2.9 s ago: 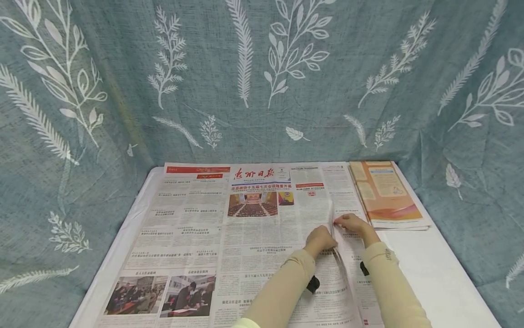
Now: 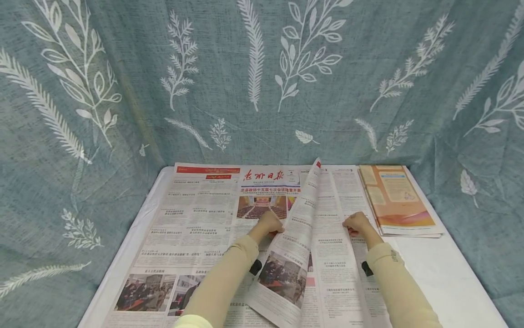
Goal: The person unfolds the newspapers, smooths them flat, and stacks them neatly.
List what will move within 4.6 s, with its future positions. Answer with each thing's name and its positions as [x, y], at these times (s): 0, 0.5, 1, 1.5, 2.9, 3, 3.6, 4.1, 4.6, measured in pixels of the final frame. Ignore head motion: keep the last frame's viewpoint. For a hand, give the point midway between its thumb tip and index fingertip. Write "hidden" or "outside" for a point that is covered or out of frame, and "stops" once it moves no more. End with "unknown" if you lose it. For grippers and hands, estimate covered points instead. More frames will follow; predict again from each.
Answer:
large newspaper with red masthead and photos: [295, 241] [293, 241] [291, 242] [287, 242] [277, 242] [276, 242] [262, 242] [254, 243] [257, 242]
left hand: [271, 227] [265, 226] [253, 230] [249, 230] [212, 233] [208, 235] [185, 237] [150, 231] unknown
right hand: [331, 224] [333, 225] [334, 224] [309, 221] [322, 223] [322, 223] [324, 224] stops

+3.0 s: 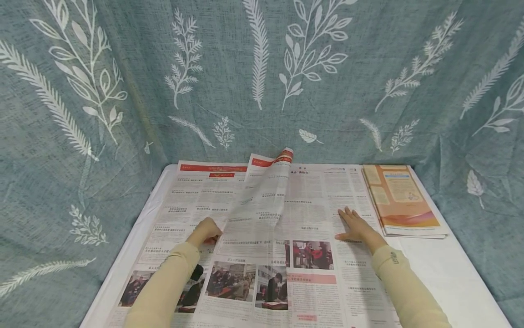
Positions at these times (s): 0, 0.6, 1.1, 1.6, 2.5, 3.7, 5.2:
large newspaper with red masthead and photos: [278, 241] [265, 241] [257, 242] [260, 241] [264, 240] stops
left hand: [212, 233] [189, 236] [154, 230] unknown

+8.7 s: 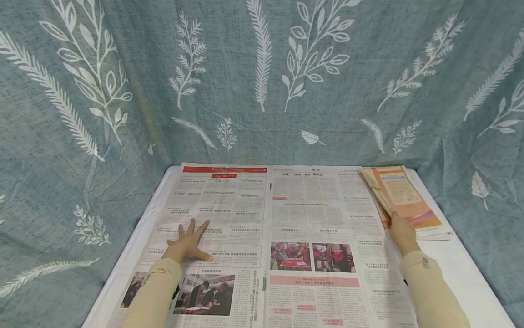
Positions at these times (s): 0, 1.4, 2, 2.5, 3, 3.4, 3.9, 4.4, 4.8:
folded orange newspaper: hidden [378, 191] [357, 190] [336, 190] [321, 197] [314, 200] stops

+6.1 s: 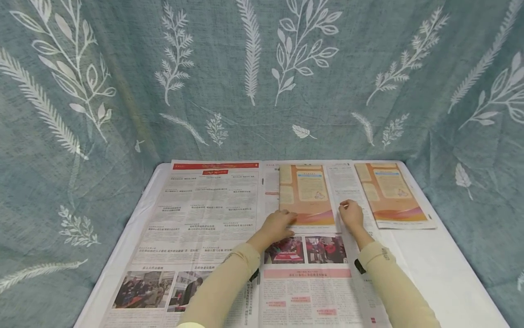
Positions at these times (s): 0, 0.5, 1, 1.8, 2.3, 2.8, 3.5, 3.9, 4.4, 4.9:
folded orange newspaper: [306, 196] [305, 196] [304, 196] [303, 198] [303, 198] [303, 198] [300, 196] [296, 195] [285, 196] [277, 197]
left hand: [285, 222] [284, 223] [284, 223] [287, 217] [280, 213] [279, 210] [275, 204] [269, 200] [249, 193] [222, 197]

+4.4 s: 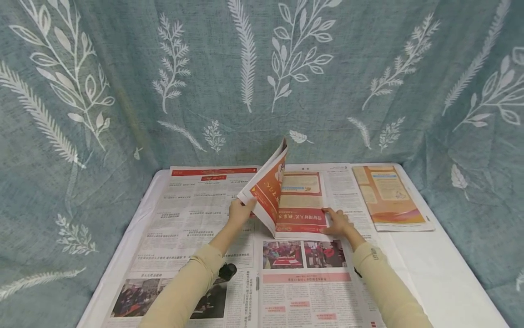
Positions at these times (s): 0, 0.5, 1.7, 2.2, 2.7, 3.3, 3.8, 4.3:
folded orange newspaper: [282, 200] [274, 202] [271, 203] [272, 203] stops
left hand: [246, 198] [220, 202] [210, 224] [228, 231] [228, 232] [225, 233] [218, 228] [218, 221]
right hand: [310, 218] [310, 219] [308, 219] [299, 229] [305, 227] [310, 225] [312, 227] [313, 222]

